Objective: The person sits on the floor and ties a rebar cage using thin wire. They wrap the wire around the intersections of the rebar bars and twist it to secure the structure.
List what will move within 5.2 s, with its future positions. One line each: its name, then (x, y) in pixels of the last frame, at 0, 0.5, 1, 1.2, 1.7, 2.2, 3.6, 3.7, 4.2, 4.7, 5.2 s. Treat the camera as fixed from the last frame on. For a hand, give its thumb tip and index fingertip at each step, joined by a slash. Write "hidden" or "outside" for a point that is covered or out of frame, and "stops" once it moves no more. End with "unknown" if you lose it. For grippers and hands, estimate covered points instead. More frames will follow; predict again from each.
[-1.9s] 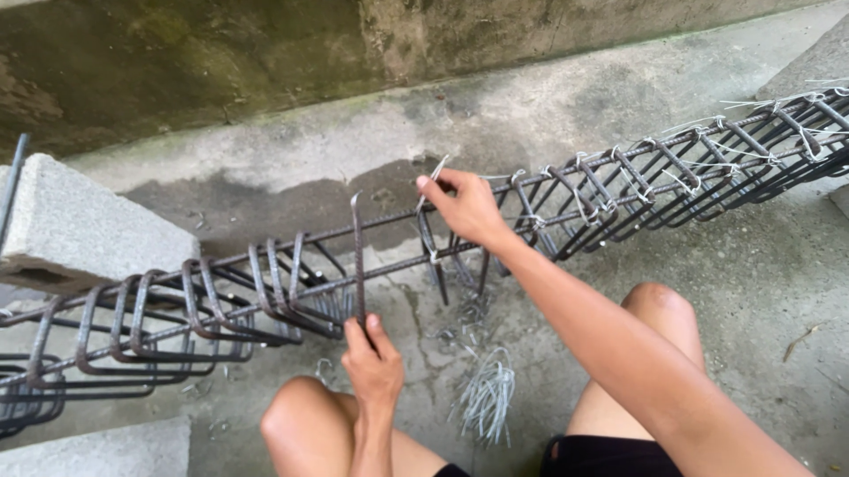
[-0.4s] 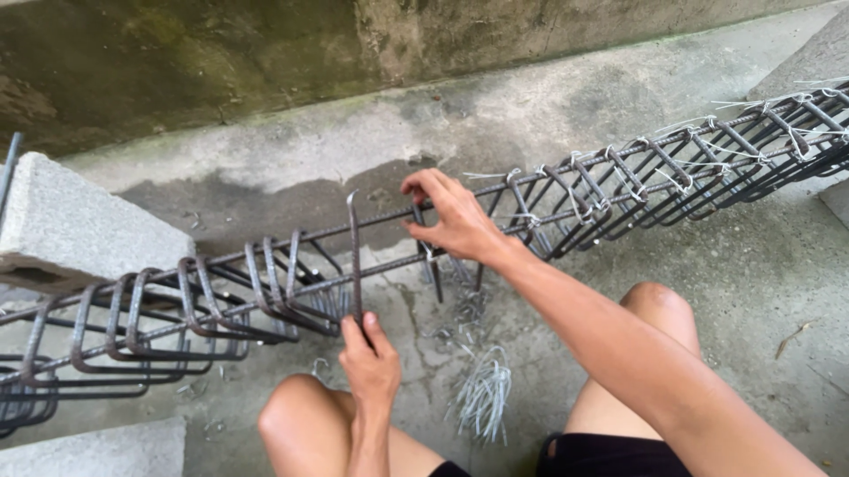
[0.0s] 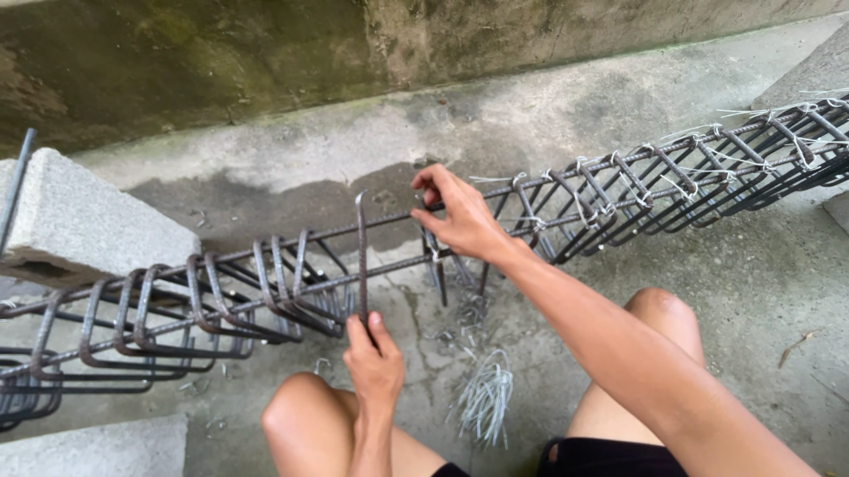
bent steel tying hook: (363, 270) (364, 270) (362, 272) (363, 273) (366, 280) (367, 232) (381, 264) (385, 267) (406, 260) (416, 140) (404, 93)
thin silver tie wire: (421, 197) hidden hidden hidden (421, 214) (431, 215) (426, 207) (427, 206) (427, 198) (427, 203) (422, 204)
left hand: (375, 321)/(374, 325) (375, 323)/(374, 327) (374, 324)/(373, 327) (375, 325)/(372, 326) (355, 340)/(341, 322) (330, 251)/(331, 240) (357, 314)/(348, 281) (361, 322)/(355, 286) (386, 313)/(371, 278) (366, 126)/(396, 120) outside/(384, 17)
right hand: (420, 217)/(419, 186) (414, 217)/(427, 212) (417, 210)/(419, 192) (420, 202)/(421, 194) (422, 221)/(426, 209) (424, 231)/(433, 225) (434, 207)/(437, 207) (434, 206)/(439, 209) (432, 202)/(425, 198) (432, 198)/(426, 204) (429, 200)/(426, 205)

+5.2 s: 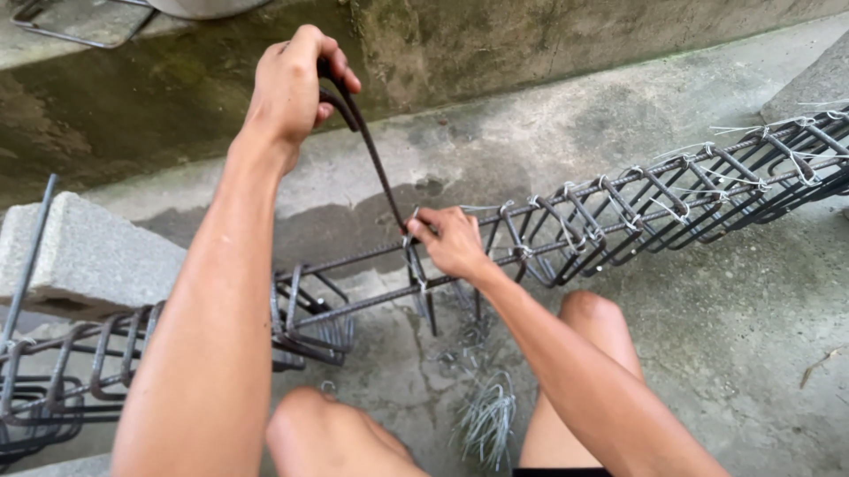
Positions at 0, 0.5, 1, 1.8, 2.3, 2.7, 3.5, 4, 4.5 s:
bent steel tying hook: (366, 138) (338, 136) (150, 214) (296, 233) (337, 224) (359, 248) (314, 256) (343, 244) (349, 247)
left hand: (319, 38)/(342, 73) (282, 50)/(305, 78) outside (301, 257)/(289, 230) (343, 233)/(342, 225) (344, 246)/(347, 237) (309, 267)/(312, 262) (336, 248)/(358, 254) (345, 255)/(360, 258)

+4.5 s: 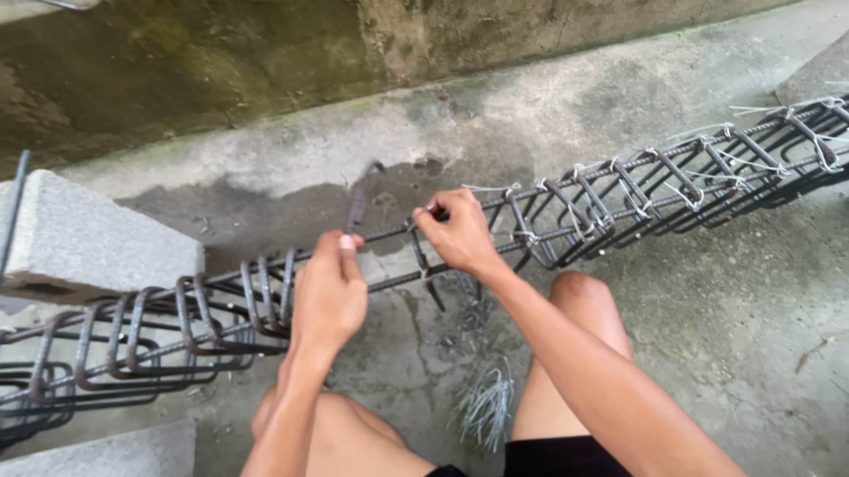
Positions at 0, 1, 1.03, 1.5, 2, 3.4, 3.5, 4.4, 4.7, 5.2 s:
bent steel tying hook: (349, 236) (352, 263) (351, 258) (363, 278) (383, 309) (322, 218) (336, 230) (326, 239) (331, 250) (334, 264)
left hand: (344, 245)/(360, 247) (349, 247)/(375, 261) (345, 244)/(370, 258) (353, 272)/(375, 280) (387, 315)/(399, 306) (317, 222)/(327, 233) (330, 231)/(340, 244) (323, 239)/(337, 251) (326, 249)/(339, 263) (329, 265)/(350, 276)
right hand: (419, 218)/(429, 221) (417, 225)/(427, 225) (416, 225)/(426, 224) (411, 210)/(421, 210) (395, 192)/(399, 184) (414, 264)/(418, 261) (409, 265)/(413, 264) (401, 257)/(408, 260) stops

